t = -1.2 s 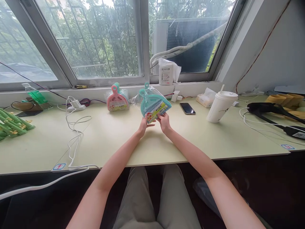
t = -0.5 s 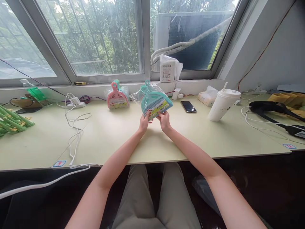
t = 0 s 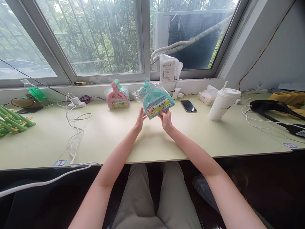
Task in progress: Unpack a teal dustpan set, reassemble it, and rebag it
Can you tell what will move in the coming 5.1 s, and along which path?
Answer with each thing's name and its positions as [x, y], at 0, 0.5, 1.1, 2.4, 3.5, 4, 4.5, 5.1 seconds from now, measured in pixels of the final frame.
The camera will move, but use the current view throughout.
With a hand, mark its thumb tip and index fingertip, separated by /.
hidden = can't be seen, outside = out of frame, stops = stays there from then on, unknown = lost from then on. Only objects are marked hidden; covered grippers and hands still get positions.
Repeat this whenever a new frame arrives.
bagged teal dustpan and brush set: [157, 102] [157, 103] [158, 105] [149, 105] [146, 111] [146, 114] stops
left hand: [143, 107]/[148, 107] [152, 113]/[152, 110] [155, 116]/[155, 112] [143, 110]/[142, 108] [140, 115]/[140, 111] [139, 115]/[139, 113] unknown
right hand: [159, 109]/[161, 107] [159, 110]/[160, 108] [166, 106]/[168, 106] [156, 112]/[155, 111] [162, 116]/[158, 117] [157, 121]/[156, 122] [160, 116]/[159, 116] [161, 113]/[159, 114]

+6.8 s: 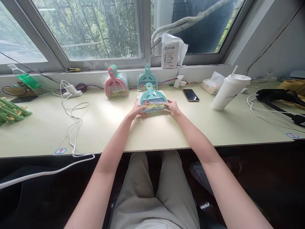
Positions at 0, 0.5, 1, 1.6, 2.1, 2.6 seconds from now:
bagged teal dustpan and brush set: [152, 100] [154, 96] [152, 94] [149, 99] [123, 94] [114, 89]
right hand: [164, 104]/[163, 101] [164, 101]/[166, 99] [159, 100]/[165, 99] [155, 104]/[161, 102] [136, 101]/[135, 98] [127, 95]/[126, 91]

